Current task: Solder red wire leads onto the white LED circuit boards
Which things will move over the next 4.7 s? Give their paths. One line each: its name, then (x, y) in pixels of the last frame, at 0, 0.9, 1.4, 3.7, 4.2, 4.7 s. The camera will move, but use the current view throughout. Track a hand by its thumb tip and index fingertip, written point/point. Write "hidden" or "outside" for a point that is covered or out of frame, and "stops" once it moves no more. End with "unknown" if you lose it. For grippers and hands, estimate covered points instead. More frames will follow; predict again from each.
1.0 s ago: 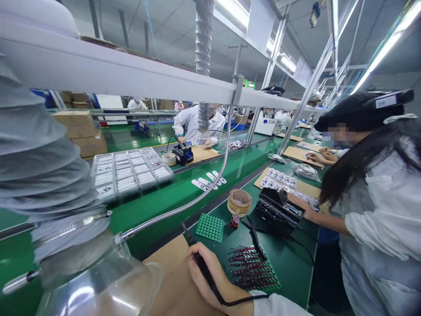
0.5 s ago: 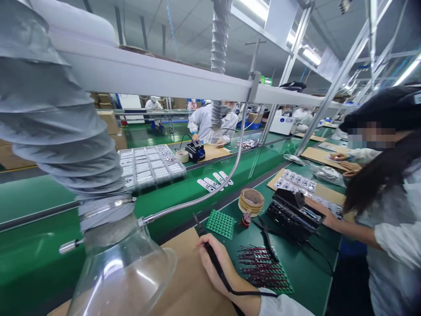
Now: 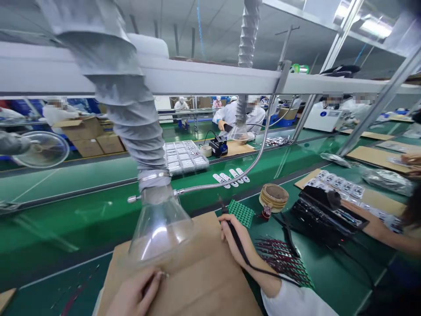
black soldering iron: (231, 226) (215, 189) (208, 194) (224, 250) (220, 249) (219, 256)
thin solder wire: (162, 274) (168, 266) (168, 268) hidden hidden outside
left hand: (162, 275)/(163, 287) (163, 267)/(162, 282) (163, 269)/(161, 285) (139, 270)/(131, 270) unknown
right hand: (223, 220)/(218, 222) (211, 186)/(214, 180) (200, 190)/(203, 184) (213, 260)/(212, 249) (209, 264)/(207, 253) (207, 271)/(204, 256)

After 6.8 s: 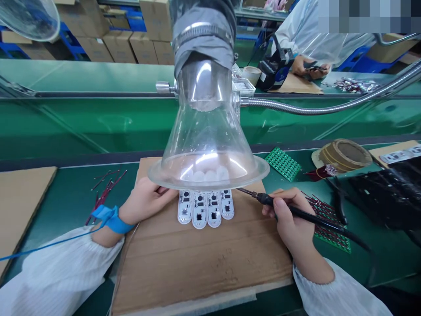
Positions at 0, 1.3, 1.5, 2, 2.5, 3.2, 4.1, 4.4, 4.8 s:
black soldering iron: (282, 205) (274, 207) (280, 206) (269, 207) (274, 208) (260, 213) (254, 212) (253, 212) (247, 210)
left hand: (181, 186)/(175, 187) (186, 187)/(182, 187) (182, 185)/(177, 186) (184, 186)/(175, 189) (179, 185)/(174, 185) (182, 186)/(178, 183) (182, 184)/(176, 183) (180, 184)/(177, 185) (171, 181)/(168, 183)
right hand: (274, 196)/(272, 203) (264, 199)/(264, 204) (272, 196)/(269, 203) (259, 198)/(259, 202) (269, 197)/(265, 203) (251, 206)/(250, 207) (246, 204)/(245, 206) (245, 205)/(245, 207) (242, 203)/(240, 205)

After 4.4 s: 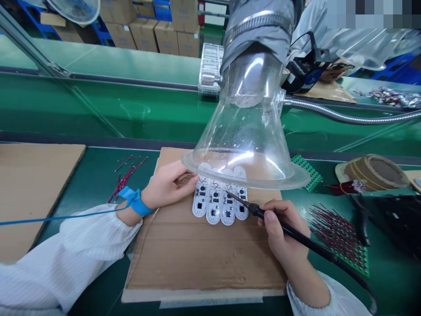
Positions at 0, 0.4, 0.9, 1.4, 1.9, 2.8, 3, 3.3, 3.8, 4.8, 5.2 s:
black soldering iron: (270, 218) (265, 214) (261, 217) (259, 215) (256, 217) (244, 208) (245, 207) (242, 206) (240, 207) (301, 260) (298, 259)
thin solder wire: (203, 179) (196, 176) (198, 178) (196, 178) (196, 180) (189, 176) (187, 175) (186, 174) (185, 175) (232, 211) (232, 211)
left hand: (199, 178)/(195, 179) (191, 174)/(187, 175) (192, 177)/(189, 180) (188, 173)/(185, 177) (186, 175)/(185, 180) (181, 173)/(179, 178) (179, 172)/(177, 177) (178, 172)/(176, 177) (177, 172)/(176, 178) (225, 205)/(224, 211) (224, 206)/(225, 212)
right hand: (263, 209)/(261, 211) (260, 206)/(257, 209) (251, 210)/(254, 209) (249, 206)/(248, 207) (249, 207)/(248, 209) (237, 198)/(237, 200) (240, 198)/(239, 199) (234, 197)/(234, 199) (229, 197)/(230, 199) (299, 247)/(289, 248) (294, 246)/(285, 248)

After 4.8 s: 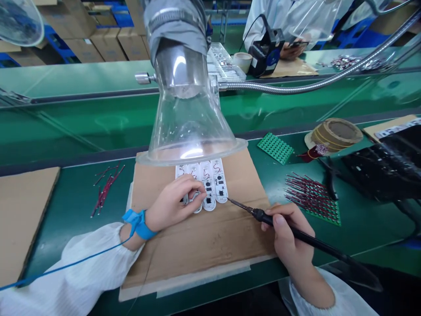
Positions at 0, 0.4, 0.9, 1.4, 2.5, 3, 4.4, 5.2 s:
black soldering iron: (276, 223) (274, 223) (273, 223) (268, 223) (263, 228) (263, 227) (254, 228) (246, 225)
thin solder wire: (210, 195) (210, 195) (210, 196) (210, 196) (201, 202) (201, 202) (199, 204) (185, 207)
left hand: (203, 191)/(203, 196) (203, 192)/(203, 197) (203, 194)/(204, 197) (203, 194)/(203, 198) (193, 199)/(194, 204) (193, 200)/(193, 205) (192, 202)/(193, 207) (176, 207)/(177, 211)
right hand: (272, 212)/(266, 216) (269, 213)/(264, 216) (268, 214)/(264, 216) (262, 216)/(259, 217) (259, 218)/(254, 221) (259, 217)/(253, 221) (247, 224)/(245, 221) (241, 216)/(237, 218)

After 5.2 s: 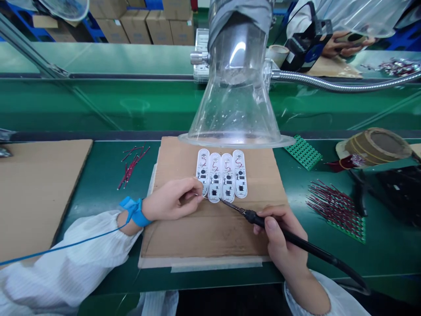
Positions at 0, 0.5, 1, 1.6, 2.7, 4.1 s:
black soldering iron: (267, 225) (266, 224) (264, 223) (260, 224) (252, 215) (243, 213)
thin solder wire: (205, 197) (206, 196) (206, 196) (205, 196) (191, 190) (190, 192)
left hand: (197, 195)/(198, 199) (198, 194)/(198, 198) (197, 194)/(197, 198) (197, 195)/(197, 199) (185, 191)/(185, 192) (183, 191)/(185, 194)
right hand: (263, 215)/(257, 217) (263, 215)/(257, 216) (259, 216)/(254, 215) (252, 220)/(250, 216) (245, 209)/(242, 207) (236, 216)/(234, 207)

